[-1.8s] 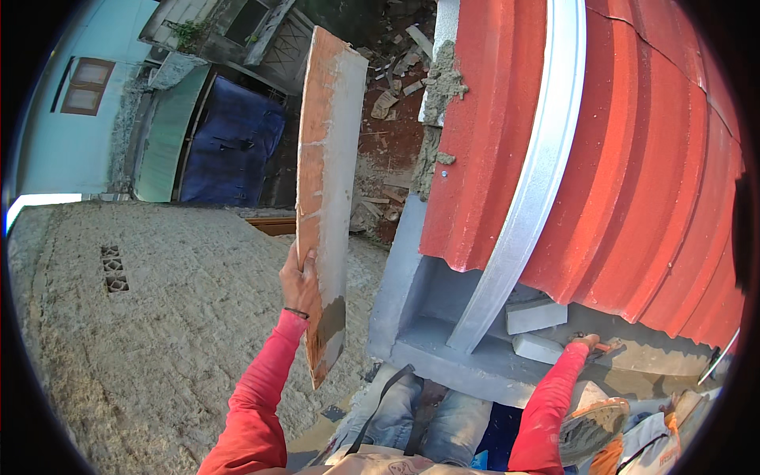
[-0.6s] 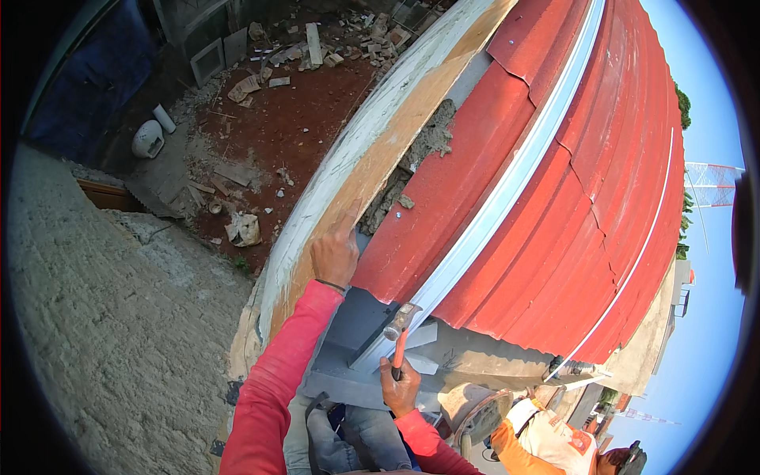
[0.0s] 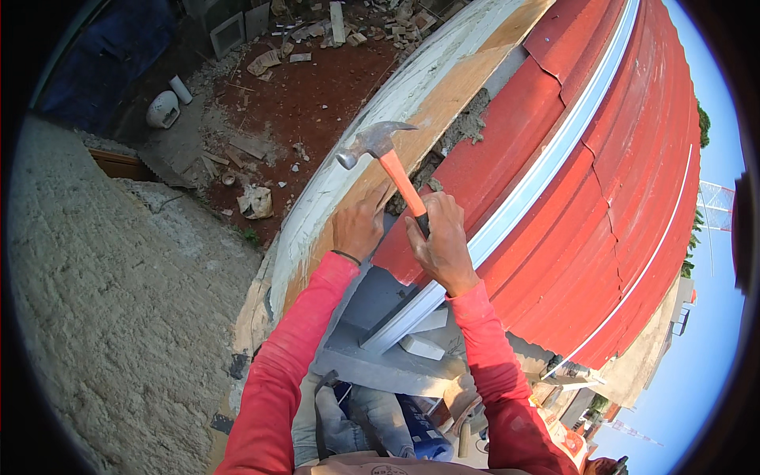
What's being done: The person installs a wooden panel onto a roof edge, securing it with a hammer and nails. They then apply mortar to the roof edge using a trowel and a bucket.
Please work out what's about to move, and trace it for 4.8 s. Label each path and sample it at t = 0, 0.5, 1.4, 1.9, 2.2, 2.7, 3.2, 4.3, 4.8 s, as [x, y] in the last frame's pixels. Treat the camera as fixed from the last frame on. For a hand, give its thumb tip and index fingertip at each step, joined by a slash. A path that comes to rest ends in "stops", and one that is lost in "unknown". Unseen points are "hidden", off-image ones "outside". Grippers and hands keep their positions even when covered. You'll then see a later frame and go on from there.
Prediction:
long plywood panel: [386, 166] [398, 158] [367, 202] [347, 220] [346, 213] [355, 208] [370, 191] [344, 173] [311, 126]
orange-handled claw hammer: [400, 180] [347, 177] [369, 172] [355, 167] [327, 172] [354, 171] [351, 178] [368, 207] [405, 314]
left hand: [379, 209]/[380, 186] [381, 201]/[369, 188] [336, 464]/[339, 459] [327, 462]/[331, 460] [328, 474]/[331, 472] outside [342, 467]/[344, 465] [336, 251]/[306, 220] [272, 210]/[277, 215]
right hand: [409, 225]/[418, 211] [397, 190]/[390, 185] [410, 170]/[402, 169] [402, 178]/[393, 173] [394, 179]/[380, 175] [399, 171]/[392, 169] [397, 180]/[390, 176] [419, 256]/[429, 253] [439, 339]/[432, 342]

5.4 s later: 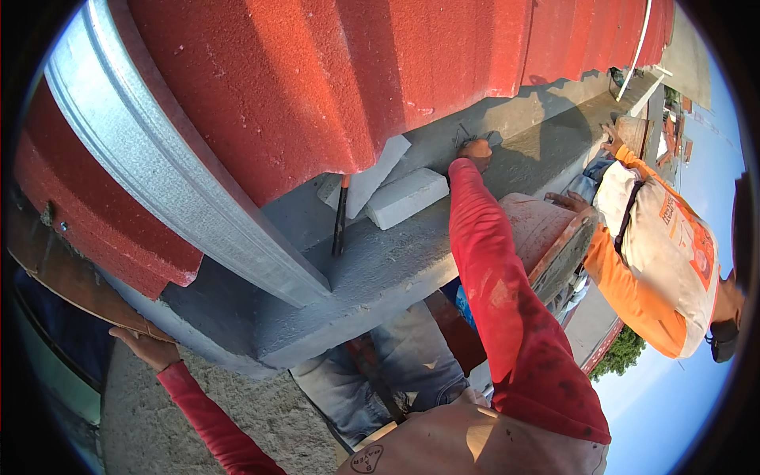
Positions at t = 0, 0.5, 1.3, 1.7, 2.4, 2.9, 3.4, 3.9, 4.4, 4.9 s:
long plywood panel: [53, 267] [60, 256] [55, 245] [76, 173] [65, 155] [59, 136] [82, 118] [76, 139] [62, 213] [61, 150]
orange-handled claw hammer: [343, 196] [343, 196] [343, 196] [294, 228] [134, 357] [102, 283] [102, 273] [89, 305] [34, 285] [47, 254]
left hand: [110, 332]/[124, 300] [117, 322]/[124, 295] [143, 299]/[141, 284] [144, 278]/[141, 255] [137, 269]/[129, 248] [144, 279]/[143, 256] [147, 273]/[148, 247] [131, 278]/[133, 253] [138, 267]/[143, 265] [140, 264]/[148, 265]
right hand: [472, 145]/[472, 146] [475, 133]/[477, 132] [471, 124]/[472, 128] [341, 159]/[345, 150] [176, 368]/[166, 364] [130, 290]/[127, 282] [130, 288]/[126, 280] [108, 313]/[81, 299] [44, 254]/[34, 252] [49, 227]/[44, 223]

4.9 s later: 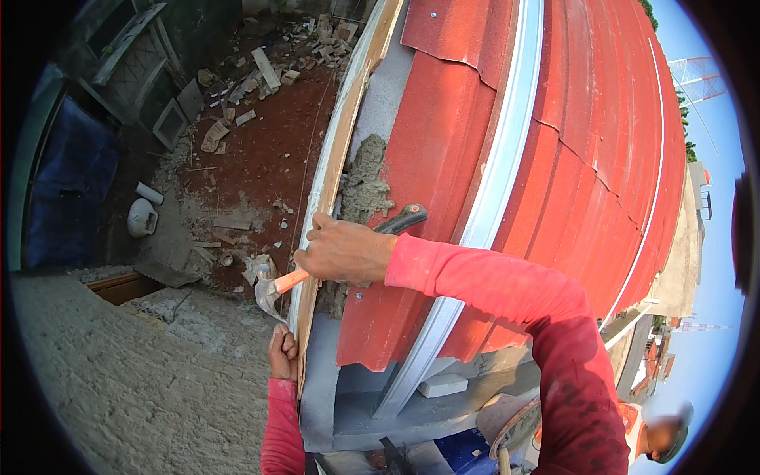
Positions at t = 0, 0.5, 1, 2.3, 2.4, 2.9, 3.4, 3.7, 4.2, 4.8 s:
long plywood panel: [323, 220] [329, 195] [295, 227] [199, 358] [200, 356] [198, 349] [207, 337] [212, 329] [263, 302] [218, 351]
orange-handled claw hammer: [303, 274] [295, 294] [246, 355] [304, 145] [330, 152] [311, 156] [311, 143] [322, 144] [282, 285] [297, 206]
left hand: [277, 325]/[285, 331] [299, 149]/[306, 154] [274, 335]/[285, 340] [230, 426]/[250, 419] [231, 425]/[251, 418] [229, 417]/[248, 409] [228, 410]/[248, 403] [228, 403]/[246, 396] [255, 333]/[262, 339] [227, 400]/[240, 398]
right hand: [319, 265]/[319, 259] [319, 273]/[316, 268] [252, 324]/[251, 321] [300, 152]/[295, 172] [316, 159]/[304, 182] [302, 162]/[293, 183] [304, 149]/[296, 168] [314, 142]/[304, 165] [265, 284]/[279, 298] [293, 216]/[287, 236]

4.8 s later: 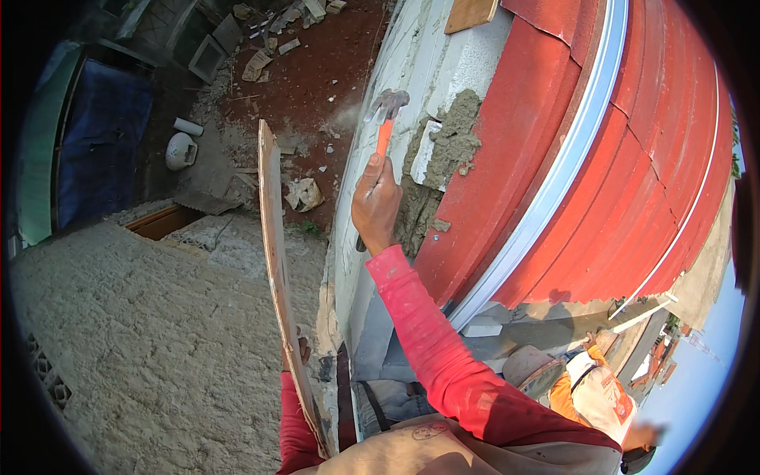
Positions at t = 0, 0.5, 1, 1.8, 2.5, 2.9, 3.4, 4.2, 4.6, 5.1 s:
long plywood panel: [277, 279] [301, 238] [394, 191] [428, 171] [428, 161] [427, 165] [424, 157] [420, 152] [446, 140] [456, 150]
orange-handled claw hammer: [384, 142] [399, 133] [431, 191] [471, 164] [467, 159] [474, 158] [463, 161] [460, 169] [489, 167] [543, 156]
small metal nail: hidden hidden hidden [361, 240] [366, 235] [368, 231] [364, 229] [363, 222] [406, 65] [422, 54]
left hand: [282, 328]/[295, 325] [297, 299]/[306, 305] [343, 254]/[350, 259] [370, 230]/[369, 233] [375, 225]/[372, 228] [375, 221]/[373, 225] [370, 220]/[368, 224] [369, 212]/[368, 209] [418, 69]/[419, 63] [444, 46]/[448, 45]
right hand: [384, 153]/[370, 171] [388, 143]/[372, 163] [391, 212]/[412, 214] [435, 176]/[447, 167] [429, 175]/[443, 178] [439, 170]/[447, 169] [424, 175]/[439, 184] [422, 181]/[440, 187] [442, 183]/[461, 187] [529, 170]/[522, 157]

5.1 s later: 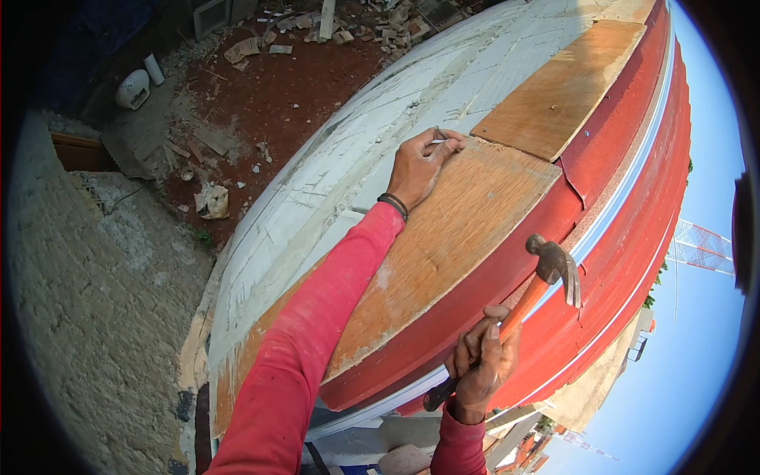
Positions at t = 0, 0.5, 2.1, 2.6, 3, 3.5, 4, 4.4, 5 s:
long plywood panel: [410, 255] [420, 258] [421, 267] [420, 276] [422, 274] [382, 273] [337, 248] [327, 233] [324, 234]
orange-handled claw hammer: [520, 309] [494, 130] [482, 108] [487, 154] [477, 139] [479, 129] [521, 118] [463, 424] [561, 337]
small metal nail: [438, 141] [442, 132] [451, 143] [457, 153] [457, 153] [457, 153] hidden hidden hidden
left hand: [455, 140]/[456, 140] [460, 140]/[461, 145] [464, 150]/[461, 152] [445, 155]/[434, 131] [441, 156]/[431, 135] [425, 171]/[412, 144] [250, 334]/[245, 319] [244, 327]/[245, 305] [245, 333]/[249, 309]
right hand: [503, 322]/[493, 300] [555, 189]/[543, 135] [549, 173]/[520, 125] [545, 183]/[514, 140] [539, 175]/[510, 138] [511, 195]/[518, 162] [518, 197]/[530, 173] [418, 442]/[417, 433] [504, 405]/[530, 369]

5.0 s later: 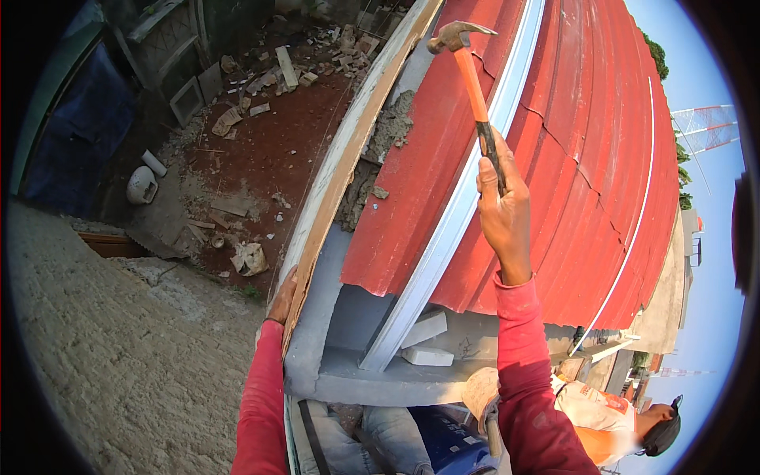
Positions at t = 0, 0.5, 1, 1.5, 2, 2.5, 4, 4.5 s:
long plywood panel: [338, 178] [358, 189] [353, 214] [335, 218] [275, 194] [280, 138] [307, 194] [347, 183]
orange-handled claw hammer: [475, 95] [365, 46] [384, 62] [436, 112] [433, 367] [399, 338] [412, 336] [461, 359]
left hand: [296, 277]/[298, 266] [305, 280]/[304, 266] [306, 284]/[303, 269] [297, 281]/[298, 269] [277, 272]/[278, 265] [263, 270]/[261, 262] [284, 288]/[285, 278] [296, 280]/[293, 270]
right hand: [480, 164]/[486, 138] [391, 47]/[396, 47] [401, 56]/[404, 51] [426, 134]/[425, 123] [439, 374]/[443, 373] [452, 332]/[452, 334] [411, 344]/[409, 346] [431, 385]/[439, 380]

